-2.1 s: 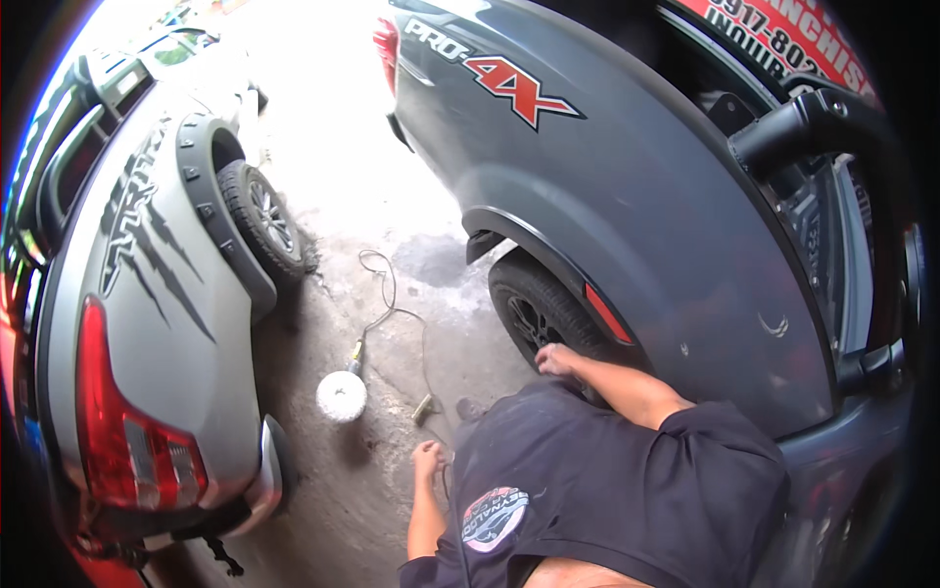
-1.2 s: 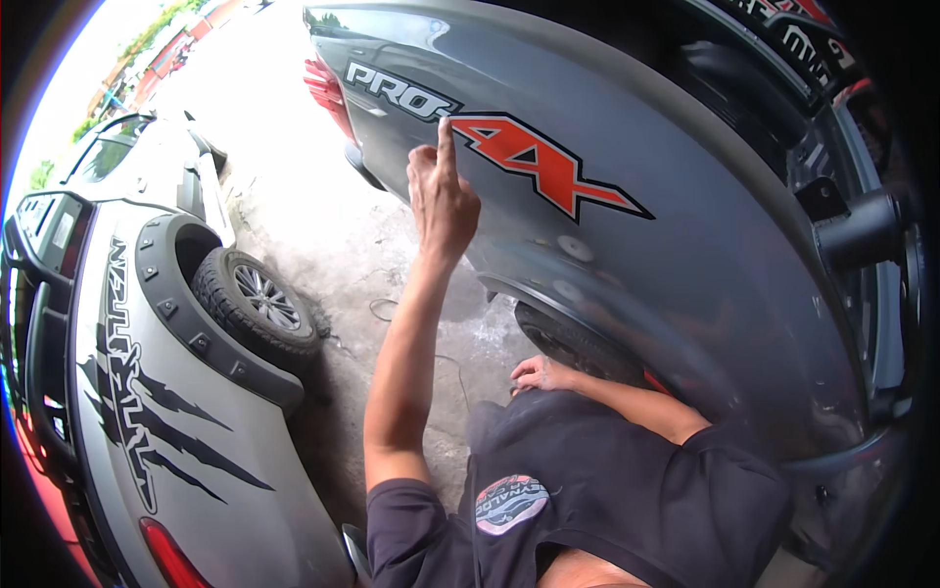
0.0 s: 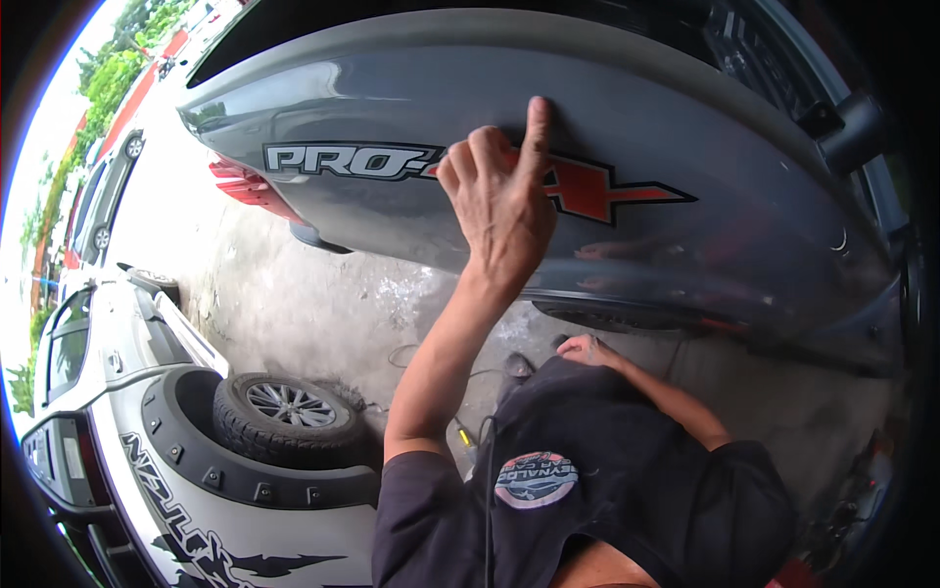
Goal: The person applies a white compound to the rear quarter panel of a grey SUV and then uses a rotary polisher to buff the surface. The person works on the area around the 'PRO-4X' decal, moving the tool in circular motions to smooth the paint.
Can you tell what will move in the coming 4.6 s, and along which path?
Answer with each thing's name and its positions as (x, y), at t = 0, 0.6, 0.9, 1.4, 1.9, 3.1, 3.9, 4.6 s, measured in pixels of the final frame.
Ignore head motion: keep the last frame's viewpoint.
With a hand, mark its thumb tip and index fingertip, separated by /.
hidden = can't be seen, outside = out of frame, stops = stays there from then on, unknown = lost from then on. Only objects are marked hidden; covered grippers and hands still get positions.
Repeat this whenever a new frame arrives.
left hand: (515, 171)/(547, 103) (536, 174)/(436, 119) (521, 170)/(424, 117) (545, 173)/(453, 114) (274, 120)/(245, 125) (669, 179)/(588, 85) (545, 165)/(441, 120) (728, 205)/(680, 117)
right hand: (563, 358)/(558, 352) (571, 353)/(566, 348) (587, 354)/(582, 349) (597, 356)/(594, 356) unknown

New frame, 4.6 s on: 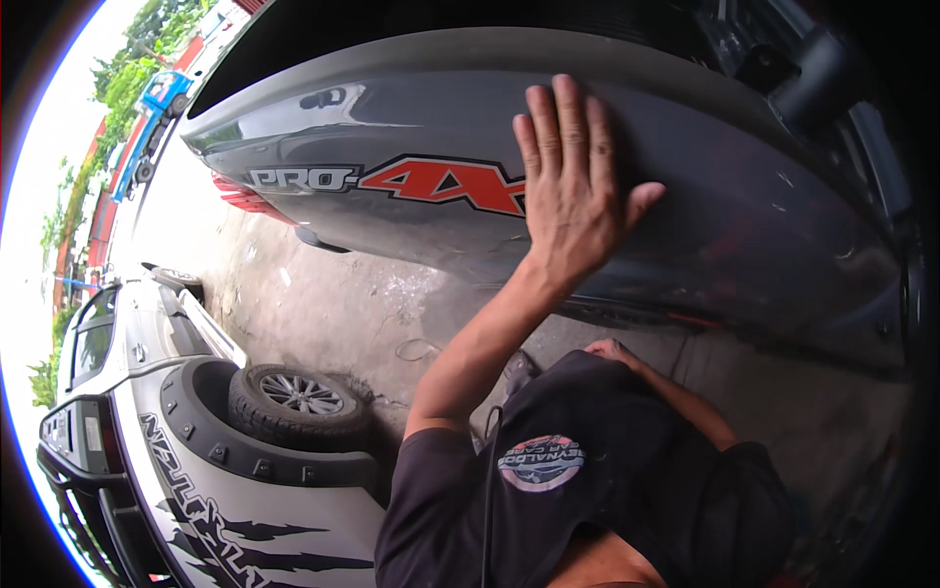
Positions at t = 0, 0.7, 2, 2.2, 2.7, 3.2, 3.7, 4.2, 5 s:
left hand: (654, 188)/(582, 100) (573, 192)/(495, 132) (446, 149)/(394, 116) (461, 145)/(406, 108) (298, 133)/(277, 114) (270, 141)/(242, 132) (298, 154)/(266, 138) (439, 208)/(437, 194) (485, 294)/(483, 299)
right hand: (584, 359)/(582, 357) (594, 362)/(592, 361) (597, 353)/(595, 353) (604, 357)/(600, 358) (584, 342)/(583, 343) (567, 357)/(567, 359) (546, 350)/(546, 352) (775, 319)/(798, 300) (841, 298)/(872, 284)

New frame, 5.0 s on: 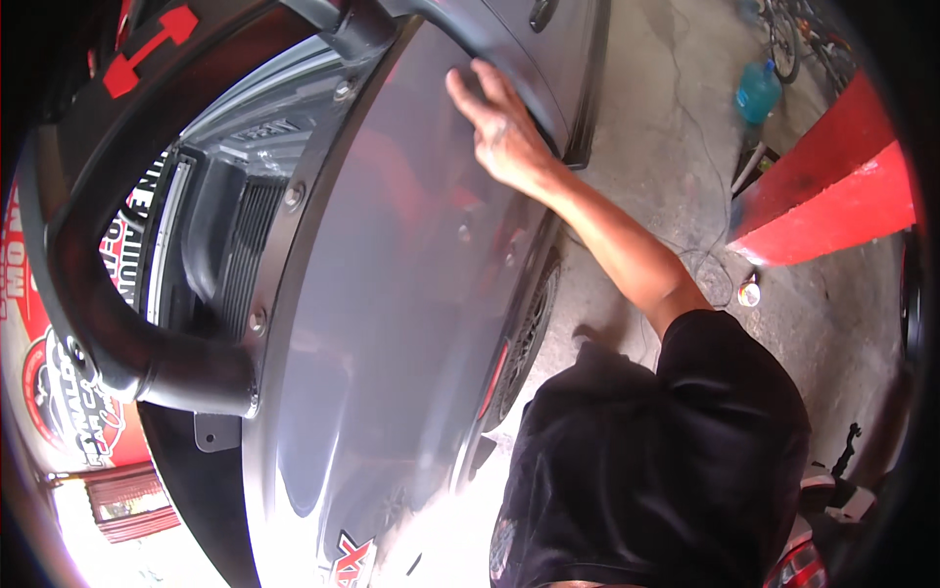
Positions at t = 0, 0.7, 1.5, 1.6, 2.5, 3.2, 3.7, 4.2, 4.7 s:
left hand: (473, 478)/(478, 478) (430, 549)/(437, 539) (336, 552)/(314, 569) (326, 576)/outside outside (294, 578)/outside outside (348, 560)/(321, 572) outside
right hand: (484, 128)/(453, 79) (497, 202)/(461, 191) (450, 474)/(439, 495) (447, 482)/(438, 502) (434, 559)/(424, 572) (445, 547)/(439, 557) (465, 555)/(463, 551) (470, 545)/(468, 544) (467, 545)/(466, 543)

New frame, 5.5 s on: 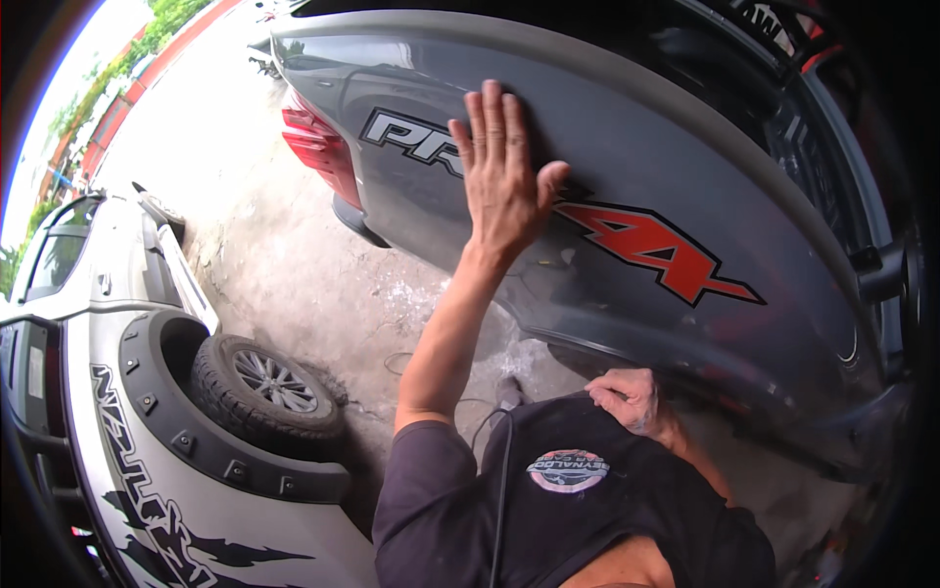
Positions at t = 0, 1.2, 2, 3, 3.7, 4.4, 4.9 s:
left hand: (556, 153)/(488, 92) (639, 357)/(654, 330) (603, 467)/(604, 431) (602, 516)/(603, 514) (630, 534)/(624, 540) (629, 551)/(628, 554) (626, 549)/(627, 549)
right hand: (595, 394)/(593, 389) (590, 399)/(586, 391) (584, 425)/(579, 426) (586, 412)/(586, 411) (587, 524)/(583, 525) (591, 553)/(587, 559) (587, 566)/(585, 567)

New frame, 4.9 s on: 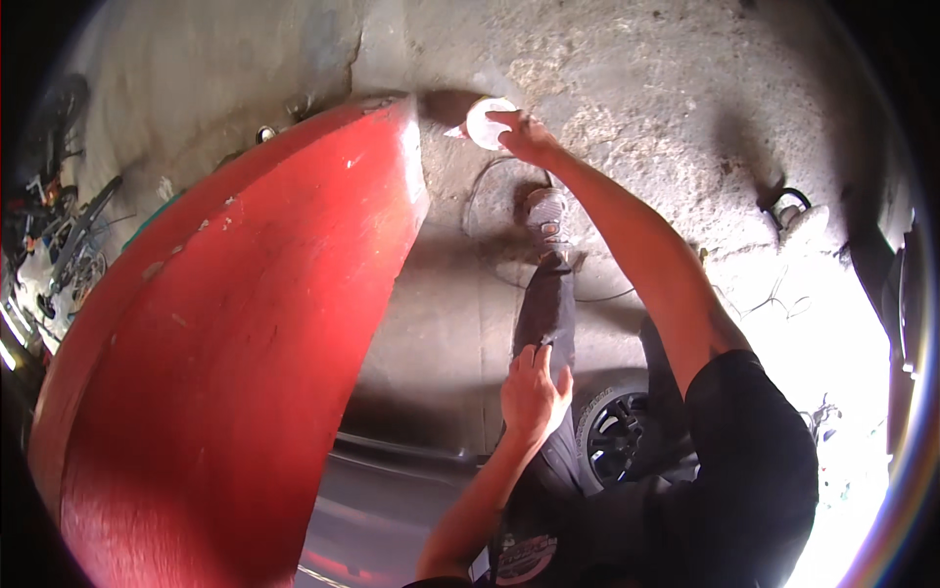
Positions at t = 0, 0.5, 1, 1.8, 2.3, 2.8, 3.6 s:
dab of white polishing paste: hidden hidden (749, 505) outside outside hidden hidden
left hand: (565, 368)/(548, 347) (580, 356)/(573, 335) (665, 380)/(667, 351) (834, 382)/(831, 370) (836, 387)/(834, 373) (831, 385)/(829, 376) (836, 394)/(835, 382)
right hand: (505, 135)/(494, 115) (695, 412)/(671, 378) (739, 515)/(751, 501) outside outside outside (789, 556)/(790, 555)

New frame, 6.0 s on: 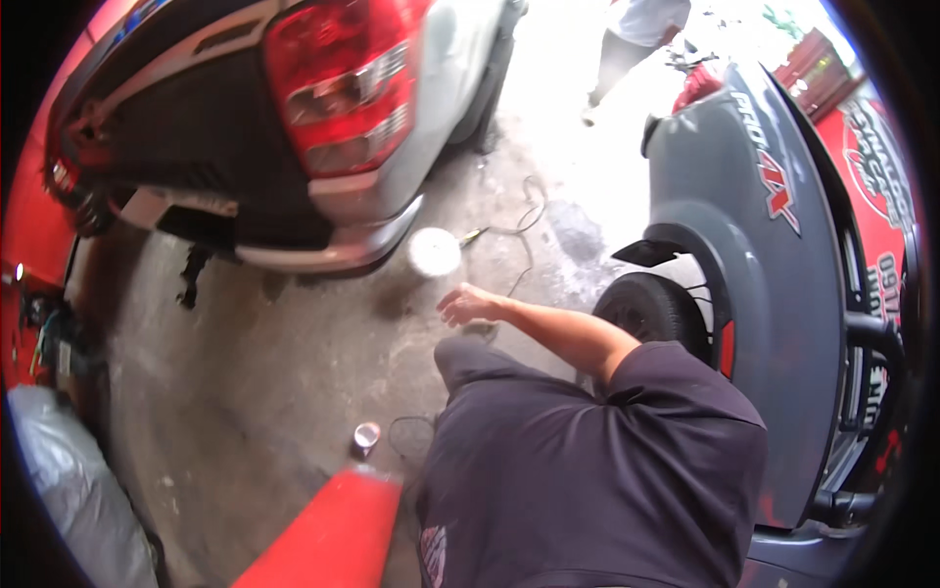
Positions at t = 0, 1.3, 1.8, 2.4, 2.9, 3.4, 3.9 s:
dab of white polishing paste: hidden (199, 438) outside hidden hidden hidden hidden
right hand: (447, 309)/(440, 307) (186, 422)/(188, 436) unknown

